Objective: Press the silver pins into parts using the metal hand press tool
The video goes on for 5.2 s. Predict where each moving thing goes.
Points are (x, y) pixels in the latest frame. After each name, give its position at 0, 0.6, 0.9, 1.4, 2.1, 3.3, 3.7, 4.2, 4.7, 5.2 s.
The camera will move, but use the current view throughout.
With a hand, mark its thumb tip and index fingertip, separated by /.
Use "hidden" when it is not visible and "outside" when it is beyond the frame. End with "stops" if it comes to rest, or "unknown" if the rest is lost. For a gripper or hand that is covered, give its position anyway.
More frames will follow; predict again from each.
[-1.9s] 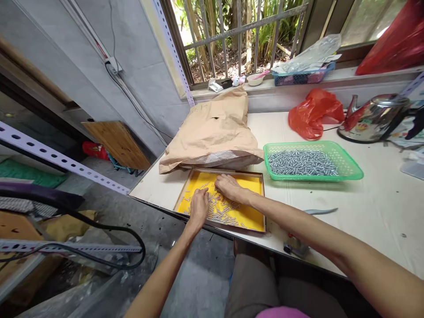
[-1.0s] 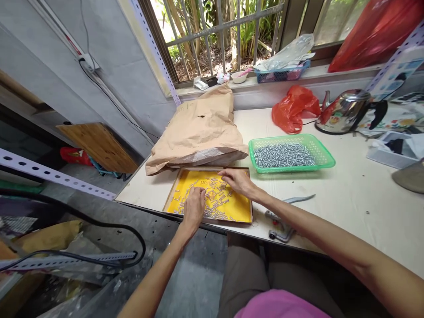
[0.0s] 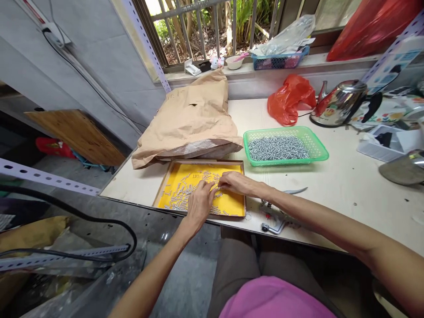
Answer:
left hand: (214, 189)/(215, 184) (202, 183)/(202, 188) (197, 181)/(200, 188) (198, 186)/(200, 191) (189, 193)/(189, 188) (194, 185)/(195, 191) (179, 194)/(183, 193) (177, 204)/(178, 201) (175, 190)/(179, 189) (174, 210)/(175, 211)
right hand: (221, 187)/(219, 188) (205, 182)/(203, 183) (201, 180)/(200, 181) (198, 182)/(202, 187) (205, 208)/(202, 205) (192, 182)/(192, 185) (199, 195)/(192, 194) (207, 201)/(203, 198) (211, 196)/(206, 195) (210, 197)/(205, 197)

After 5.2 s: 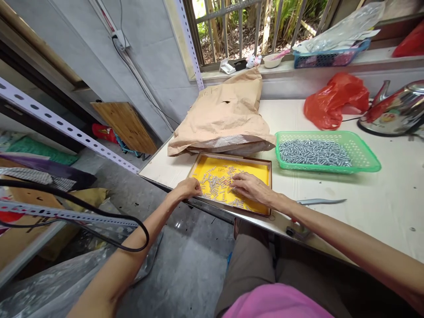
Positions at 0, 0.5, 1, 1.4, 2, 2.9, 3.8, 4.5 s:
left hand: (199, 195)/(199, 196) (207, 187)/(206, 190) (219, 178)/(214, 177) (214, 179)/(209, 184) (192, 192)/(192, 192) (218, 175)/(213, 174) (223, 186)/(218, 185) (203, 189)/(204, 190)
right hand: (234, 189)/(229, 188) (221, 181)/(218, 181) (213, 172)/(214, 174) (211, 173)/(210, 175) (206, 190)/(208, 191) (210, 177)/(209, 178) (216, 181)/(216, 182) (227, 178)/(224, 178)

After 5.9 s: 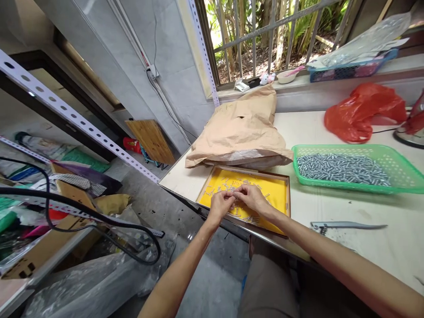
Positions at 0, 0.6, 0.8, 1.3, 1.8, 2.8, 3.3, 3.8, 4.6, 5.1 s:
left hand: (234, 197)/(236, 197) (239, 180)/(232, 181) (233, 186)/(229, 186) (229, 193)/(230, 193) (233, 187)/(231, 190) (239, 196)/(239, 197) (220, 192)/(223, 190) (215, 188)/(217, 190) (223, 184)/(225, 184) (243, 196)/(243, 196)
right hand: (233, 193)/(234, 195) (235, 176)/(232, 177) (235, 182)/(232, 183) (244, 201)/(241, 201) (248, 193)/(244, 194) (239, 193)/(240, 196) (241, 194)/(239, 193) (247, 195)/(242, 195) (250, 194)/(244, 195) (239, 190)/(241, 193)

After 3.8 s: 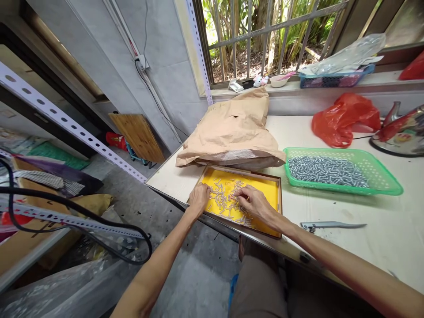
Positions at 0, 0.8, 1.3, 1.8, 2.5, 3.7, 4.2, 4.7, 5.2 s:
left hand: (208, 189)/(209, 191) (216, 185)/(218, 186) (237, 198)/(237, 198) (240, 195)/(233, 192) (217, 186)/(217, 188) (216, 190)/(216, 190) (221, 196)/(221, 196) (222, 194)/(223, 193) (233, 200)/(230, 201)
right hand: (240, 197)/(235, 197) (244, 197)/(238, 197) (233, 193)/(234, 195) (236, 192)/(233, 192) (237, 188)/(234, 186) (245, 191)/(243, 194) (240, 195)/(236, 197) (239, 196)/(235, 198) (229, 194)/(228, 199)

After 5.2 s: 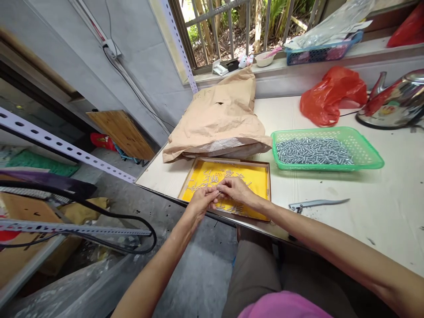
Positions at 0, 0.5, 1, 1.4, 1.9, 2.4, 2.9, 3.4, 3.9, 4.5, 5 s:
metal hand press pliers: (305, 206) (305, 206) (305, 206) (305, 206) (305, 206) (305, 206) (305, 206) (305, 206) (305, 206) (312, 212) (313, 212)
small silver pin: (218, 188) (214, 180) (220, 180) (210, 179) (210, 184) (208, 183) (207, 182) (206, 181) (290, 207) (303, 222) (307, 227)
left hand: (222, 192)/(219, 193) (213, 181)/(215, 180) (225, 182)/(222, 184) (214, 180)/(212, 179) (209, 186)/(211, 184) (209, 185)/(209, 183) (207, 185)/(207, 183) (206, 184)/(206, 182) (294, 206)/(286, 209) (309, 221)/(297, 227) (318, 229)/(300, 231)
right hand: (217, 187)/(217, 192) (225, 184)/(223, 185) (221, 178)/(222, 183) (234, 179)/(231, 181) (221, 195)/(218, 180) (239, 182)/(229, 182) (219, 193)/(219, 194) (235, 183)/(229, 179) (375, 200)/(354, 192) (339, 230)/(337, 230) (341, 226)/(340, 229)

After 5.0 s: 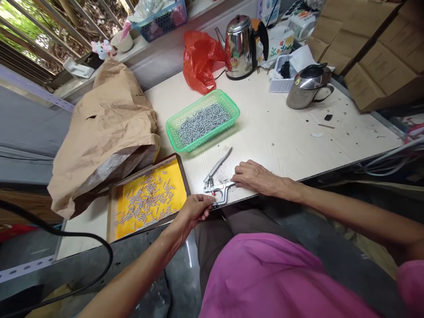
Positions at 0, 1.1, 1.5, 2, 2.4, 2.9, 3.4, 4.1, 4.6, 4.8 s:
metal hand press pliers: (219, 183) (218, 188) (223, 183) (229, 177) (228, 176) (214, 187) (207, 184) (204, 201) stops
small silver pin: (215, 200) (214, 199) hidden hidden hidden hidden hidden (177, 119) hidden hidden
left hand: (220, 197)/(212, 205) (218, 198)/(212, 206) (224, 191)/(219, 177) (231, 181)/(228, 172) (231, 180)/(227, 170) (255, 196)/(251, 182) (261, 207)/(251, 182) (179, 193)/(186, 184) (166, 192)/(170, 192) (160, 196)/(164, 197)
right hand: (235, 182)/(238, 183) (238, 185)/(228, 167) (236, 183)/(229, 172) (238, 177)/(237, 169) (237, 177)/(236, 167) (229, 154)/(230, 154) (212, 202)/(213, 202) (183, 123)/(179, 121) (163, 183)/(162, 183) (155, 193)/(159, 194)

